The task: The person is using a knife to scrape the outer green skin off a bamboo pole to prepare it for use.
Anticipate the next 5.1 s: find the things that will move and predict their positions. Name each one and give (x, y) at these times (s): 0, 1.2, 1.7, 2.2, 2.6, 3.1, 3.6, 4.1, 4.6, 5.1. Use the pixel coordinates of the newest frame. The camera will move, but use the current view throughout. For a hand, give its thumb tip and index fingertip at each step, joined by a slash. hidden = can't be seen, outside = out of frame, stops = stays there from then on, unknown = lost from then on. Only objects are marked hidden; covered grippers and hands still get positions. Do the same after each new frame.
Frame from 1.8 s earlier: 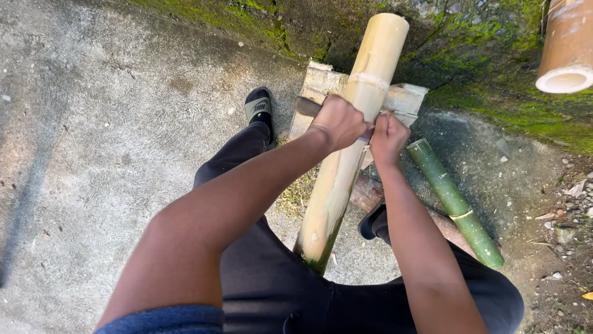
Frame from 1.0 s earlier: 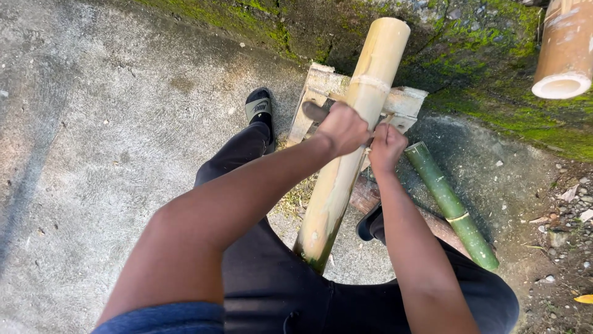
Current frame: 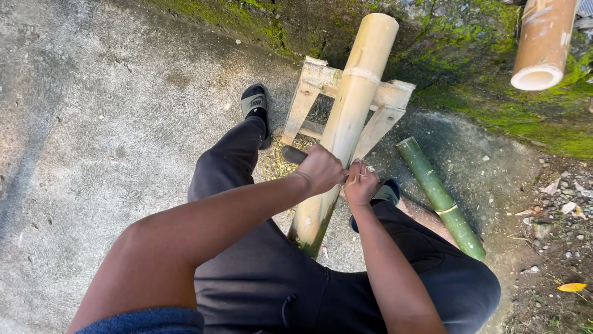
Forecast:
knife with dark wooden handle: (330, 170) (349, 176) (394, 170) (395, 180) (406, 173) (424, 169) (419, 163) (388, 180) (392, 184) (393, 168)
thick, partly scraped pale bamboo pole: (340, 139) (340, 139) (340, 139) (340, 139) (352, 132) (359, 142) (345, 129) (344, 128) (342, 142) (338, 131)
left hand: (328, 174)/(319, 176) (352, 180)/(352, 176) (399, 171)/(392, 177) (340, 244)/(334, 237) (360, 171)/(366, 137) (362, 198)/(361, 176) (366, 161)/(365, 140) (369, 151)/(372, 117) (327, 119)/(321, 145) (339, 105)/(326, 91)
right hand: (352, 162)/(351, 169) (388, 206)/(384, 204) (389, 194)/(382, 184) (389, 175)/(382, 182) (402, 168)/(394, 173) (416, 164)/(397, 170) (418, 162)/(404, 169) (389, 179)/(379, 186) (393, 182)/(401, 185) (394, 181)/(387, 168)

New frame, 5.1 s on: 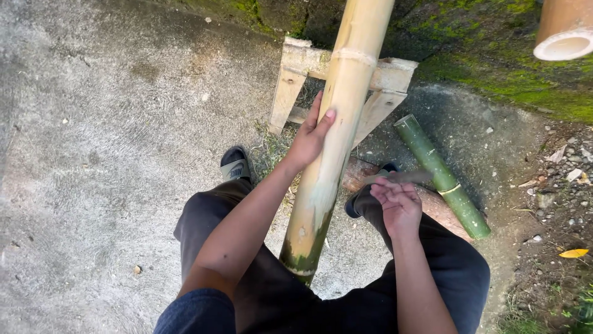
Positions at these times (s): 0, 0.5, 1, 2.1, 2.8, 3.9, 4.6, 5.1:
knife with dark wooden handle: (397, 177) (394, 180) (393, 189) (405, 160) (388, 81) (367, 101) (390, 57) (369, 83)
left hand: (335, 112)/(318, 91) (346, 125)/(320, 113) (327, 101)/(340, 111) (323, 97)/(323, 111) (316, 114)/(333, 126) (320, 107)/(332, 113) (320, 109)/(336, 134) (321, 109)/(336, 132)
right hand: (398, 193)/(390, 176) (413, 184)/(396, 180) (407, 197)/(393, 183) (409, 179)/(398, 184) (394, 79)/(410, 83) (369, 109)/(382, 98) (387, 82)/(401, 83) (367, 97)/(387, 91)

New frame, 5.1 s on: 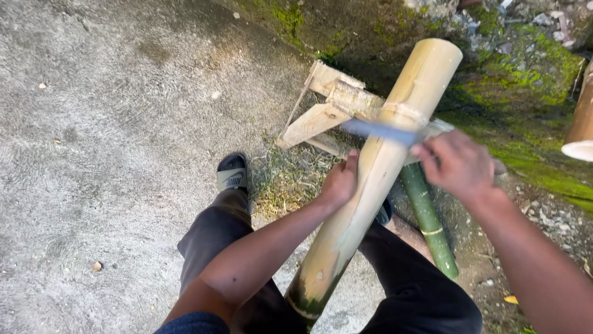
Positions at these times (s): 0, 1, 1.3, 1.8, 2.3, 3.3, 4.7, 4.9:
knife with dark wooden handle: (414, 140) (439, 117) (447, 111) (414, 135) (454, 104) (447, 115) (438, 177) (450, 178)
thick, partly scraped pale bamboo pole: (371, 184) (370, 187) (370, 186) (370, 186) (369, 185) (366, 188) (359, 183) (356, 184)
left hand: (353, 149)/(357, 172) (352, 151)/(357, 175) (352, 151)/(359, 178) (355, 151)/(362, 159) (380, 164)/(363, 165) (382, 163)/(363, 166) (400, 121)/(403, 111) (410, 181)/(398, 162)
right hand: (411, 154)/(430, 152) (437, 120)/(454, 133) (448, 115)/(465, 132) (412, 148)/(433, 146) (444, 121)/(457, 133) (439, 126)/(446, 135) (441, 178)/(428, 184) (451, 178)/(438, 183)

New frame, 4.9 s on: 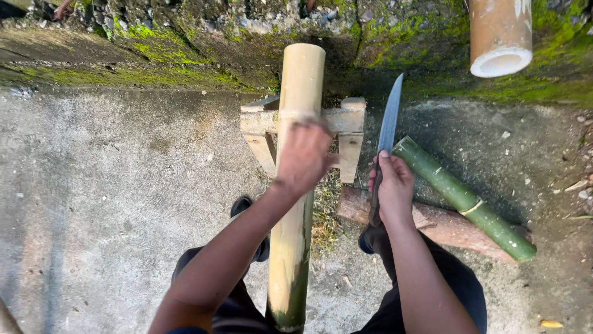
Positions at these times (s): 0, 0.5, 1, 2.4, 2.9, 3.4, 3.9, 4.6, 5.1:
knife with dark wooden handle: (384, 151) (380, 158) (321, 163) (323, 151) (342, 139) (344, 126) (319, 131) (382, 199) (382, 174)
left hand: (343, 170)/(330, 155) (333, 160)/(319, 128) (303, 205)/(267, 166) (303, 214)/(282, 163) (301, 213)/(280, 162) (303, 215)/(279, 164) (299, 213)/(274, 163) (305, 281)/(302, 270) (299, 267)/(304, 245)
right hand: (383, 152)/(376, 161) (379, 151)/(375, 161) (317, 168)/(327, 163) (320, 155)/(334, 146) (338, 144)/(351, 148) (336, 138)/(347, 143) (318, 140)/(332, 128) (380, 195)/(378, 198) (383, 172)/(378, 174)

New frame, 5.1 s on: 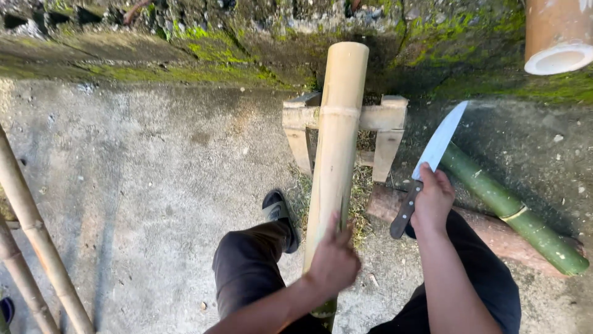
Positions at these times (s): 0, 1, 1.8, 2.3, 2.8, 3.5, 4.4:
knife with dark wooden handle: (423, 171) (329, 113) (323, 136) (321, 141) (319, 133) (322, 143) (319, 142)
left hand: (332, 255)/(338, 234) (322, 118)/(299, 119) (344, 137)/(315, 134) (340, 137)/(311, 136) (340, 136)/(314, 133) (341, 142)/(313, 144) (345, 141)/(314, 144)
right hand: (424, 168)/(419, 171) (363, 84)/(368, 105) (358, 117)/(359, 134) (357, 121)/(357, 134) (353, 113)/(352, 126) (358, 124)/(359, 141) (358, 123)/(357, 139)

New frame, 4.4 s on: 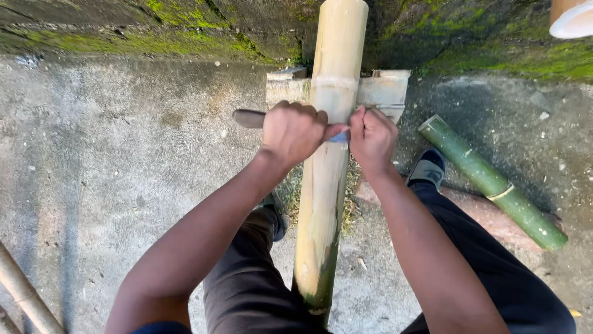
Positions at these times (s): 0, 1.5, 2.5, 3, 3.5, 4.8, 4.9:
knife with dark wooden handle: (315, 131) (299, 193) (309, 190) (319, 134) (314, 171) (313, 142) (317, 135)
left hand: (345, 129)/(310, 132) (325, 193)/(292, 195) (334, 190)/(303, 191) (352, 133)/(315, 138) (343, 164)/(308, 173) (346, 142)/(309, 150) (347, 135)/(308, 142)
right hand: (358, 107)/(358, 125) (343, 167)/(343, 185) (349, 169)/(351, 186) (362, 105)/(363, 128) (358, 142)/(350, 159) (355, 119)/(348, 137) (359, 111)/(349, 132)

